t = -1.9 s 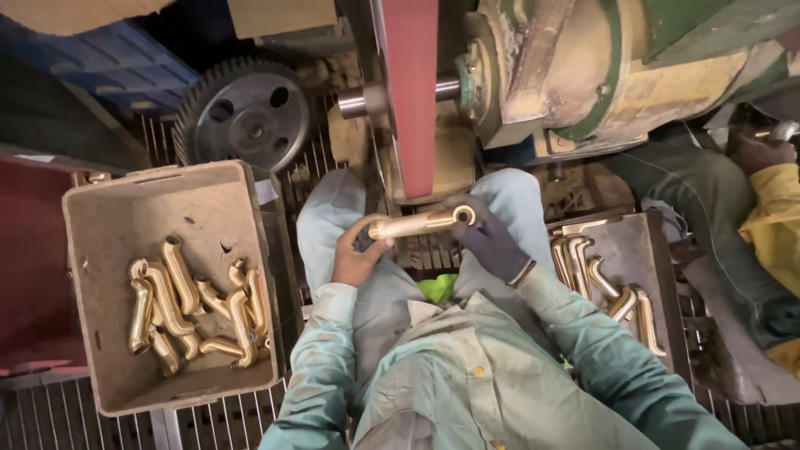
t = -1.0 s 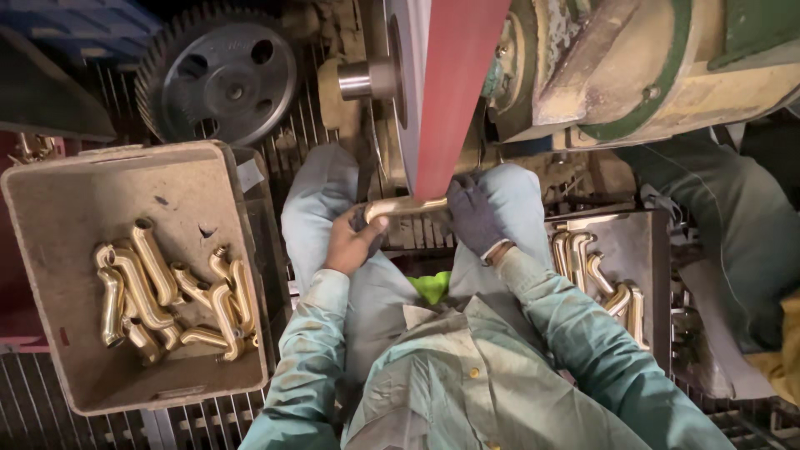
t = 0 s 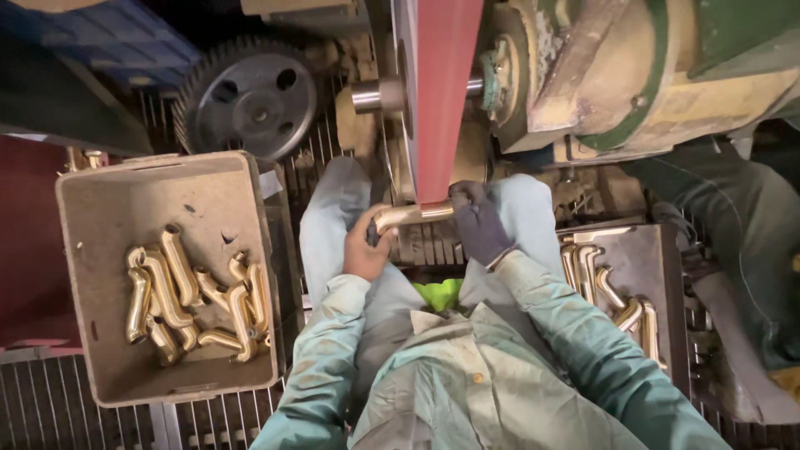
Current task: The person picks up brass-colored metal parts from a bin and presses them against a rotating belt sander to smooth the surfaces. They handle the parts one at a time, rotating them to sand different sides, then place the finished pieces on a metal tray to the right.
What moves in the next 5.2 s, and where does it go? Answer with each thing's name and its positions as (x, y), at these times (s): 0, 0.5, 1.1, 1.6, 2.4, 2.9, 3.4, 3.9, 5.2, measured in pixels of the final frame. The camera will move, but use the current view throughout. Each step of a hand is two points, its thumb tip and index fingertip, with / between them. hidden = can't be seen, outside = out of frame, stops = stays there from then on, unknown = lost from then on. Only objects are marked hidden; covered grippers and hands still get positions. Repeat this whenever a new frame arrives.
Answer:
curved brass spout: (415, 215) (428, 243) (443, 233) (440, 239) (432, 212) (438, 240) (433, 239) (439, 223) (438, 223)
dark cloth pad: (372, 233) (387, 244) (337, 254) (375, 239) (417, 228) stops
left hand: (394, 232)/(387, 209) (402, 243)/(398, 214) (362, 248)/(349, 237) (387, 244)/(381, 222) (411, 213)/(421, 215) (413, 214)/(418, 210) (407, 210)/(411, 205) (408, 215)/(417, 217) (403, 215)/(415, 218)
right hand: (458, 204)/(454, 197) (454, 272)/(454, 241) (454, 256)/(468, 243) (449, 261)/(463, 244) (443, 228)/(442, 207) (435, 280)/(433, 277) (431, 235)/(422, 244) (443, 262)/(447, 253) (450, 255)/(454, 234)

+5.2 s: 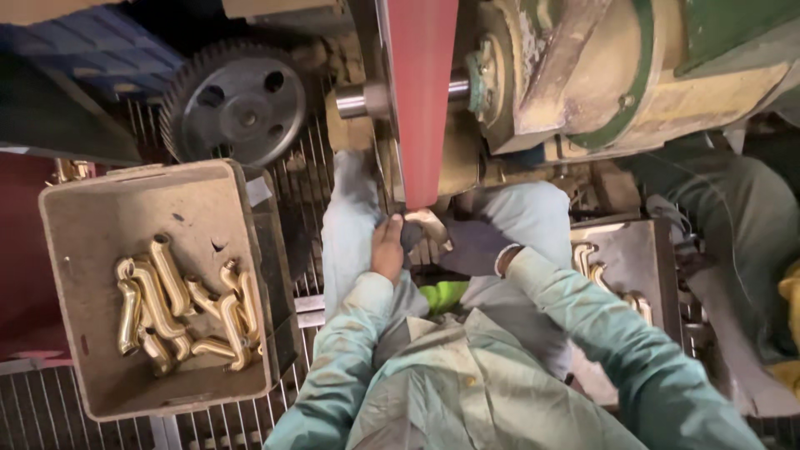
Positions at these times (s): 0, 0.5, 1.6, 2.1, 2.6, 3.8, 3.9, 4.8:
curved brass spout: (431, 225) (435, 227) (447, 218) (437, 218) (446, 221) (441, 233) (437, 247) (441, 269)
dark cloth pad: (410, 234) (410, 232) (416, 232) (415, 239) (418, 238) (415, 241) (412, 246) (422, 246)
left hand: (396, 218)/(408, 221) (397, 211)/(409, 214) (396, 213)/(408, 219) (393, 213)/(412, 230) (395, 212)/(414, 230) (397, 213)/(410, 222) (397, 215)/(415, 221) (422, 220)/(425, 222)
right hand: (443, 258)/(447, 236) (432, 249)/(440, 258) (448, 245)/(457, 247) (455, 225)/(456, 211) (453, 243)/(448, 234) (454, 263)/(463, 240) (452, 284)/(451, 250) (447, 308)/(435, 269)

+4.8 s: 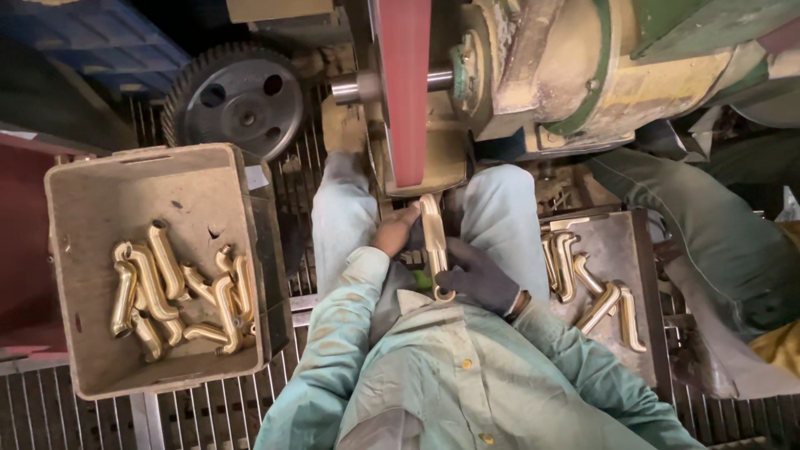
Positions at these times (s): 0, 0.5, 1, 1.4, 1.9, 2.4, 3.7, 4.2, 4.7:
curved brass spout: (434, 244) (443, 236) (510, 216) (599, 225) (591, 260) (599, 272) stops
dark cloth pad: (416, 233) (416, 230) (420, 231) (421, 235) (420, 239) (425, 241) (343, 225) (194, 281) (203, 279)
left hand: (415, 206)/(419, 210) (418, 205)/(418, 213) (420, 209)/(416, 214) (424, 212)/(418, 219) (419, 218)/(431, 214) (439, 247)/(444, 230) (361, 219)/(359, 212) (211, 271)/(199, 272) (216, 278)/(202, 277)
right hand: (439, 279)/(427, 245) (443, 267)/(432, 239) (492, 246)/(486, 234) (580, 246)/(573, 247) (575, 277)/(578, 272) (588, 283)/(598, 277) (437, 249)/(436, 232) stops

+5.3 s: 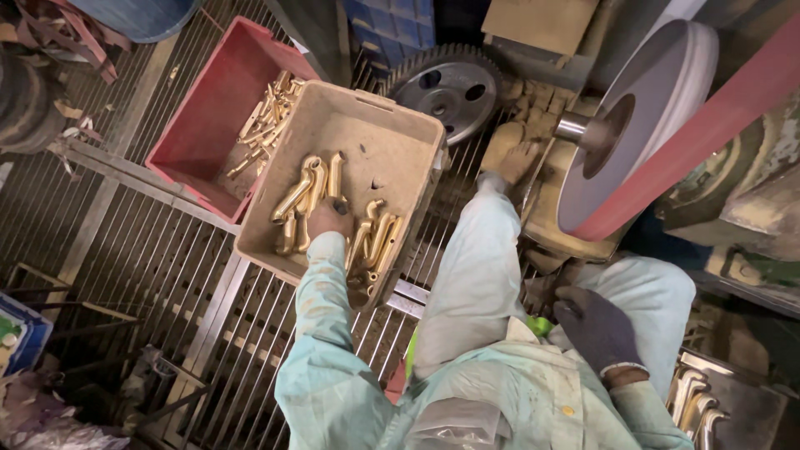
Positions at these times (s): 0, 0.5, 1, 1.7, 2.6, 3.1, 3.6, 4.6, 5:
curved brass spout: (318, 188) (330, 191) (333, 191) (491, 242) (593, 298) (590, 280) (577, 265) (575, 259) (580, 277)
dark cloth pad: (340, 206) (350, 207) (347, 207) (444, 209) (539, 280) (537, 286) hidden hidden hidden
left hand: (350, 211)/(342, 205) (353, 211)/(351, 203) (357, 210)/(351, 204) (469, 210)/(464, 205) (553, 246)/(566, 256) (553, 246)/(565, 259) (543, 249)/(555, 264) (547, 239)/(555, 247) (539, 241)/(552, 252)
right hand: (558, 306)/(561, 291) (559, 306)/(563, 292) (560, 303)/(564, 289) (559, 301)/(567, 269) (594, 314)/(570, 286) (600, 301)/(576, 274) (561, 294)/(566, 266) (562, 274)/(565, 266) (597, 289)/(578, 275)

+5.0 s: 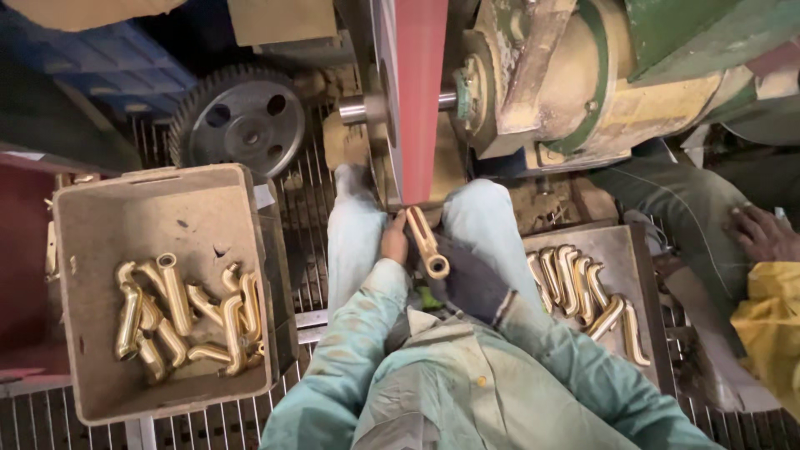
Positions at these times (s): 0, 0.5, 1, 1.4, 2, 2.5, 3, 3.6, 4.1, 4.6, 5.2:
left hand: (400, 213)/(417, 215) (402, 214)/(420, 214) (403, 213)/(420, 212) (404, 211)/(414, 215) (401, 206)/(414, 207) (392, 203)/(409, 205) (384, 207)/(410, 208) (382, 203)/(407, 201) (373, 195)/(396, 194) (376, 208)/(393, 218) (395, 211)/(410, 214)
right hand: (440, 246)/(420, 242) (436, 283)/(427, 250) (425, 263)/(419, 237) (415, 244)/(409, 221) (415, 245)/(411, 229) (426, 218)/(421, 219) (433, 222)/(416, 224) (441, 222)/(420, 222) (404, 243)/(406, 230) (421, 246)/(414, 242) (434, 235)/(413, 232)

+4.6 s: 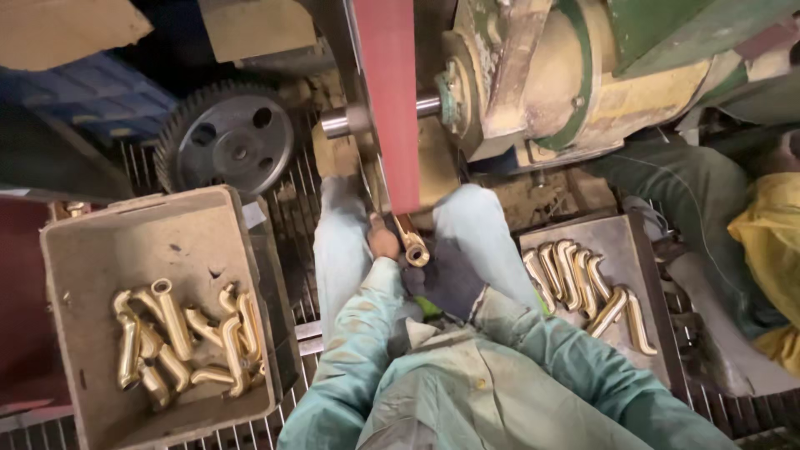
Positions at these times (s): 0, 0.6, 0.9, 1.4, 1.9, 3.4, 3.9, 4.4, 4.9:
left hand: (372, 215)/(391, 223) (392, 217)/(407, 218) (394, 213)/(408, 217) (403, 210)/(415, 215) (387, 220)/(392, 220) (387, 206)/(400, 209) (396, 216)/(410, 218) (399, 221)/(413, 223) (403, 229)/(417, 231)
right hand: (418, 255)/(410, 252) (430, 243)/(410, 240) (410, 258)/(406, 242) (405, 244)/(402, 239) (429, 258)/(412, 260) (415, 228)/(406, 226) (420, 229)/(408, 233) (417, 236)/(408, 241) (406, 234)/(403, 234)

